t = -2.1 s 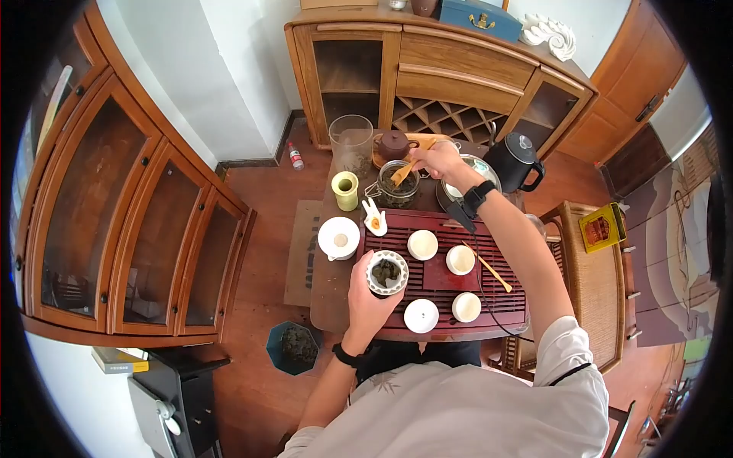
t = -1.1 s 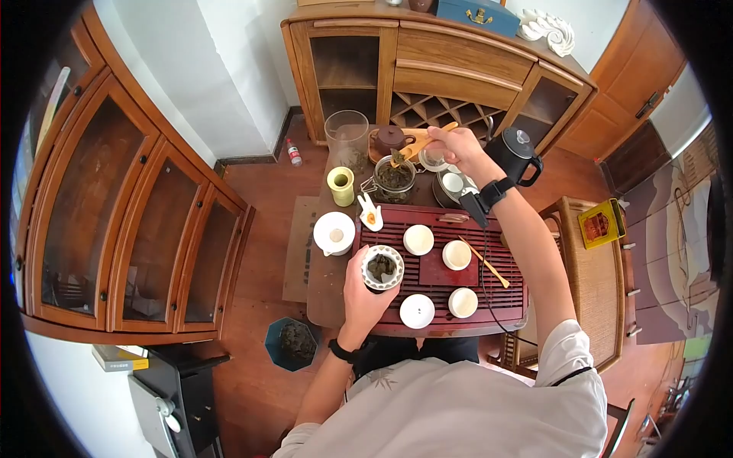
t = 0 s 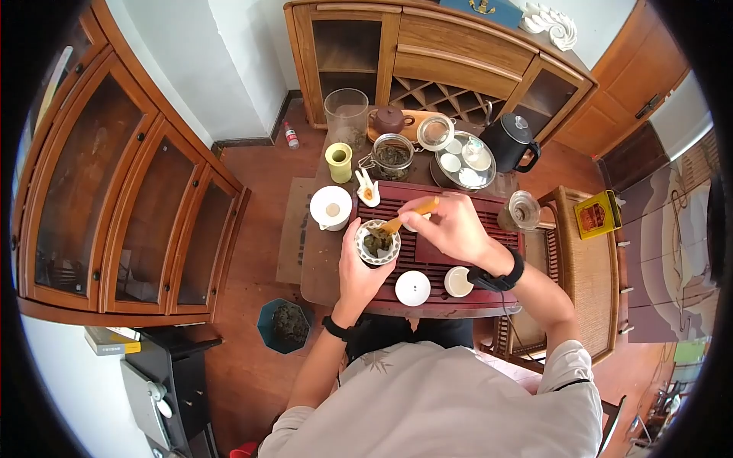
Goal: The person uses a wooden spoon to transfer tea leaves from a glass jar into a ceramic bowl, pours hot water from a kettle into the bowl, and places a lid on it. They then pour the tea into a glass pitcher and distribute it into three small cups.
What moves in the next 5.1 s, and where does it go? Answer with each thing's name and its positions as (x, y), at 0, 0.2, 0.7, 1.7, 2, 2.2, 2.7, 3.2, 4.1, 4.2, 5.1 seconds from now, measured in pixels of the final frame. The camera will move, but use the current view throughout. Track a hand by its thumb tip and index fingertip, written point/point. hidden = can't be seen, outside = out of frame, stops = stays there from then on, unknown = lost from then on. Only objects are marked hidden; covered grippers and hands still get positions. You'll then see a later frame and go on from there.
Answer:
wooden tea spoon: (409, 216) (402, 237) (412, 225) (422, 223) (427, 216) (425, 215) (423, 240) (418, 234) (422, 234) (427, 224) (398, 131)
right hand: (404, 219)/(404, 210) (404, 251)/(398, 233) (419, 220)/(414, 225) (437, 203)/(428, 218) (442, 199)/(432, 212) (440, 198)/(431, 211) (430, 241)/(423, 235) (430, 217)/(420, 229) (437, 231)/(431, 224) (441, 216)/(438, 210) (390, 119)/(406, 121)

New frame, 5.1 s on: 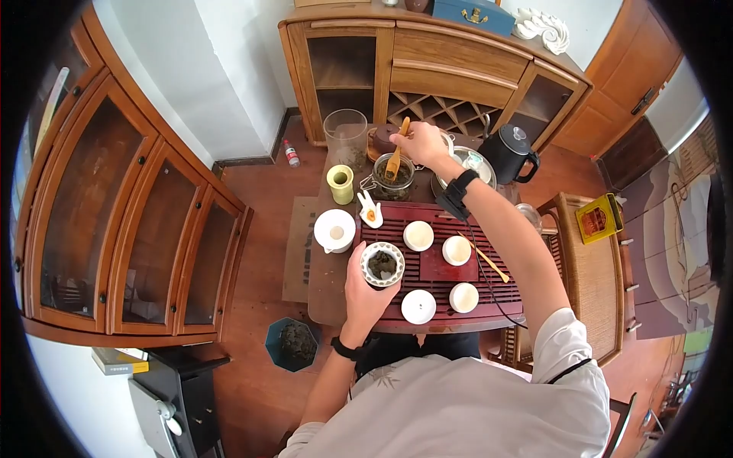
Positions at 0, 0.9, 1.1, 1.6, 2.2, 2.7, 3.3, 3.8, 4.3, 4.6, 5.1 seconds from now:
black gooseneck kettle: (506, 152) (506, 152) (506, 152) (506, 152) (506, 152) (506, 152) (506, 152) (506, 152) (506, 153) (505, 153) (537, 136)
left hand: (397, 276)/(362, 242) (396, 277)/(362, 242) (396, 277)/(359, 243) (399, 275)/(362, 242) (396, 275)/(362, 242) (400, 281)/(367, 241) (405, 286)/(372, 246) stops
right hand: (389, 138)/(405, 139) (421, 154)/(431, 146) (479, 209)/(480, 206) (506, 269)/(500, 283) (497, 279)/(494, 289) (496, 278)/(494, 289) (575, 219)/(570, 241) (543, 143)/(533, 156) (537, 143)/(529, 166) (537, 141)/(527, 155) (580, 130)/(574, 149)

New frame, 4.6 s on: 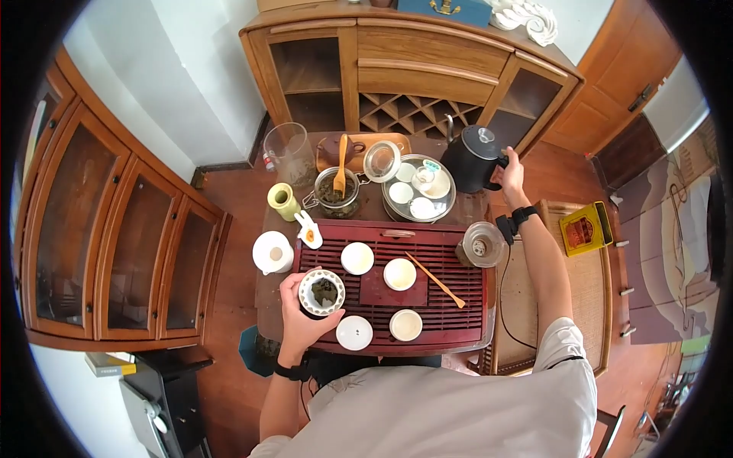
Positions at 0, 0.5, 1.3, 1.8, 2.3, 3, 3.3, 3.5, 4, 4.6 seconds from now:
black gooseneck kettle: (473, 158) (506, 140) (433, 259) (412, 262) (400, 266) (399, 269) (403, 269) (403, 270) stops
left hand: (341, 311)/(306, 275) (342, 312)/(305, 275) (337, 312)/(295, 269) (337, 312)/(290, 268) stops
right hand: (510, 144)/(499, 160) (559, 131)/(551, 154) (517, 195)/(509, 242) (460, 207)/(477, 245) (432, 216)/(463, 242) (427, 223)/(458, 246) (430, 225)/(456, 243) (429, 226)/(451, 243) (433, 225)/(459, 248) (433, 229)/(451, 251)

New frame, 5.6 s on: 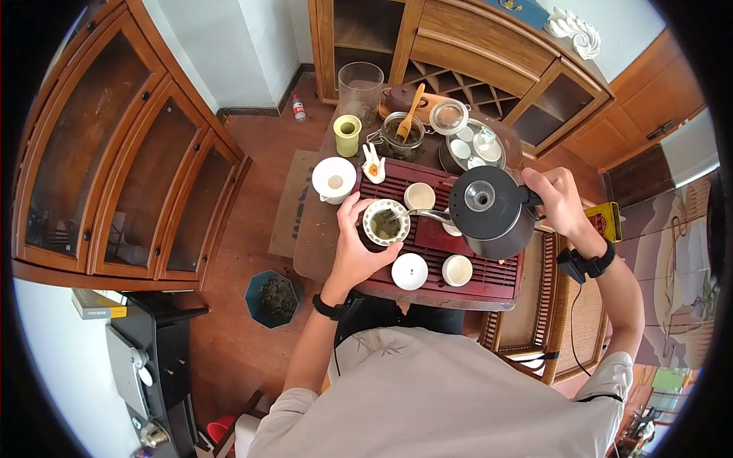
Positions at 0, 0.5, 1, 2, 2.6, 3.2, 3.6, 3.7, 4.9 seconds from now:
black gooseneck kettle: (490, 211) (490, 212) (488, 213) (485, 211) (487, 211) (486, 212) (485, 209) (482, 209) (555, 133)
right hand: (525, 171)/(526, 199) (525, 173)/(532, 208) (522, 173)/(531, 210) (521, 171)/(527, 208) (523, 172)/(527, 207) (524, 171)/(529, 210) (528, 171)/(534, 211) (527, 170)/(534, 212) (584, 143)/(572, 156)

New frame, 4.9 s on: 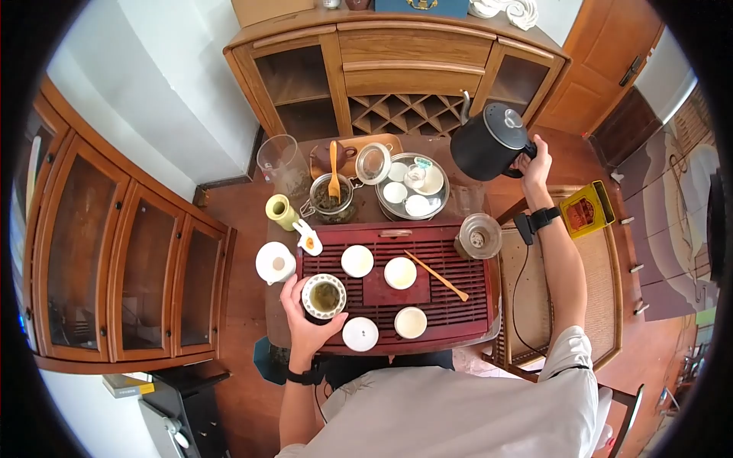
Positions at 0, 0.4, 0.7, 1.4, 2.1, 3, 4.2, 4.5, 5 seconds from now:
black gooseneck kettle: (489, 142) (469, 148) (464, 149) stops
ceramic lid with red knob and white underside: (360, 334) (360, 334) (360, 334) (360, 334) (360, 334) (360, 333) (348, 301) (316, 299) (319, 298)
right hand: (536, 134)/(526, 153) (507, 136)/(501, 156) (499, 136)/(495, 156) (528, 142)/(521, 142) (397, 371)/(384, 364) (385, 350)/(373, 321) (374, 343)/(356, 283) (330, 346)/(316, 300) (329, 343)/(314, 302)

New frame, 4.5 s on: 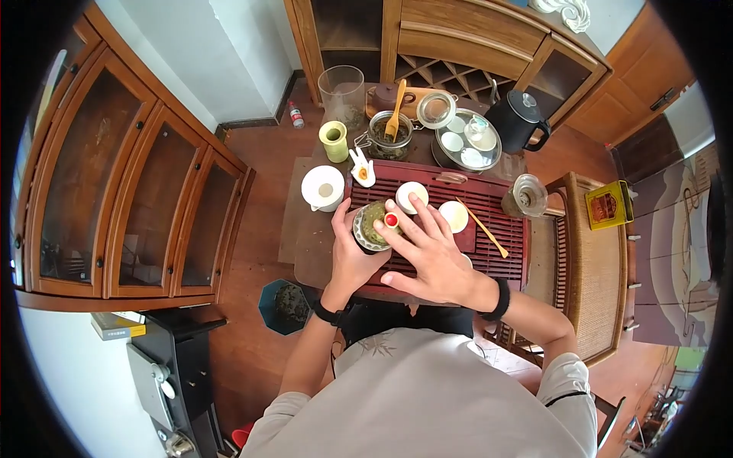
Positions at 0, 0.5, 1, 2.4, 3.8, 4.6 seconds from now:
left hand: (392, 242)/(347, 199) (393, 243)/(345, 199) (393, 243)/(344, 199) (395, 244)/(380, 223) (390, 242)/(382, 224) (380, 233)/(375, 212)

